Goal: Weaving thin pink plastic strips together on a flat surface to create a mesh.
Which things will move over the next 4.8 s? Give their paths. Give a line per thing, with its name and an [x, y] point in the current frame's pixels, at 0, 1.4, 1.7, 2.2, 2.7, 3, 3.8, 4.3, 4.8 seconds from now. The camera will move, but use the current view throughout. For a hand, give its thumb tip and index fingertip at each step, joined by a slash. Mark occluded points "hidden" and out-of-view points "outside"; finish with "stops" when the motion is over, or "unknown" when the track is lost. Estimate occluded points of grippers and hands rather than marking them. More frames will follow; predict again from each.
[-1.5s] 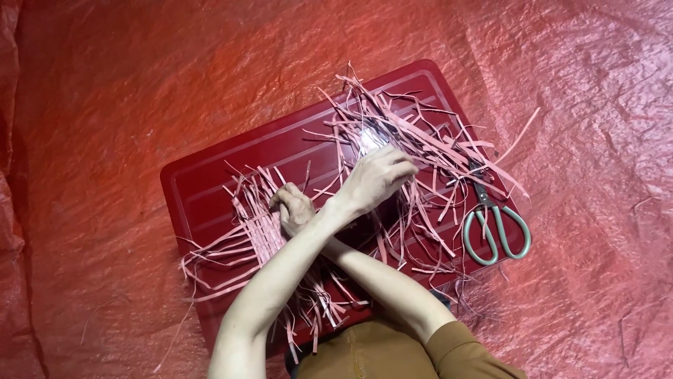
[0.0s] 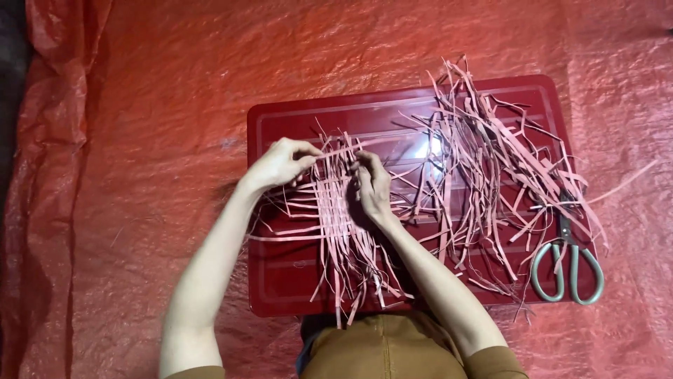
thin pink plastic strip: [347, 148] [304, 180] [295, 171] [326, 169] [323, 176] [336, 166] [335, 162] [346, 154] [357, 167]
left hand: [314, 162]/[323, 155] [229, 194]/[243, 192] [219, 182]/[222, 179] [305, 169]/[301, 156] [285, 188]/[281, 166] [329, 169]/[337, 167] [327, 167]/[331, 164] [339, 158]/[346, 155] [349, 145]/[346, 127]
right hand: [362, 167]/[354, 155] [366, 157]/[356, 138] [363, 156]/[346, 158] [366, 156]/[346, 166] [370, 155]/[350, 163] [366, 155]/[346, 156] [373, 153]/[355, 148] [371, 160]/[366, 160] [371, 163]/[369, 165]

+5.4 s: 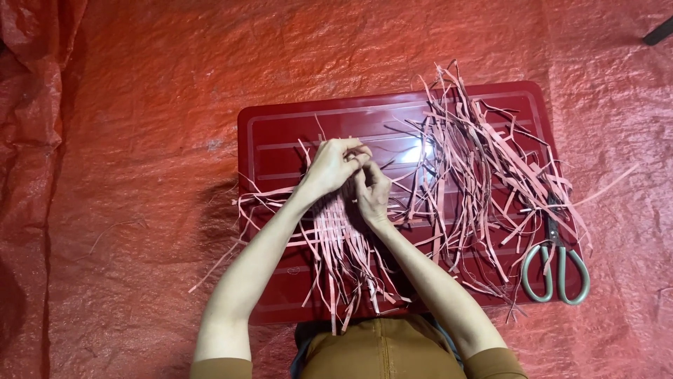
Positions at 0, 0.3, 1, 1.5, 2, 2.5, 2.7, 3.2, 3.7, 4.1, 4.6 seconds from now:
thin pink plastic strip: [355, 160] [355, 172] [355, 168] [351, 172] [347, 170] [375, 178] [392, 187] [386, 195] [374, 198] [349, 172] [383, 170]
left hand: [363, 159]/[370, 148] [342, 160]/[350, 165] [346, 170]/[348, 170] [339, 170]/[348, 172] [335, 172]/[345, 155] [358, 196]/[368, 190] [337, 170]/[346, 172] [344, 155]/[345, 142] [343, 149]/[344, 143] [338, 178]/[342, 174] [339, 174]/[344, 168]
right hand: [361, 168]/[357, 167] [370, 171]/[360, 167] [371, 173]/[370, 158] [365, 174]/[356, 170] [359, 176]/[346, 169] [354, 179]/[352, 170] stops

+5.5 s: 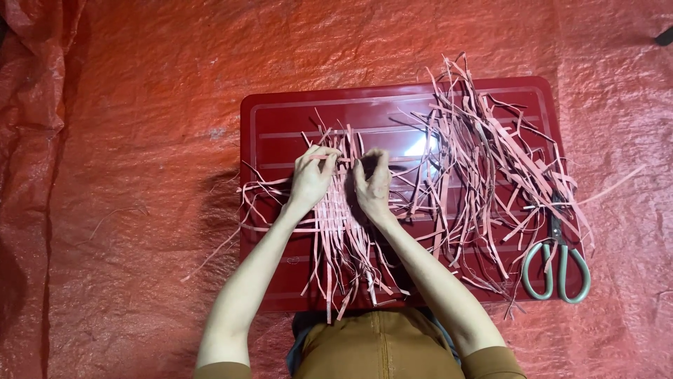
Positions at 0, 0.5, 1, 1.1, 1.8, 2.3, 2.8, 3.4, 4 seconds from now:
thin pink plastic strip: [387, 159] [355, 152] [354, 153] [343, 157] [356, 195] [360, 190] [345, 190] [344, 161] [342, 162]
left hand: [333, 156]/[341, 154] [346, 146]/[352, 146] [341, 151]/[348, 149] [349, 154]/[353, 150] [343, 148]/[343, 140] [342, 157]/[343, 144] [341, 158]/[347, 141] [343, 165]/[345, 143] [332, 161]/[342, 159]

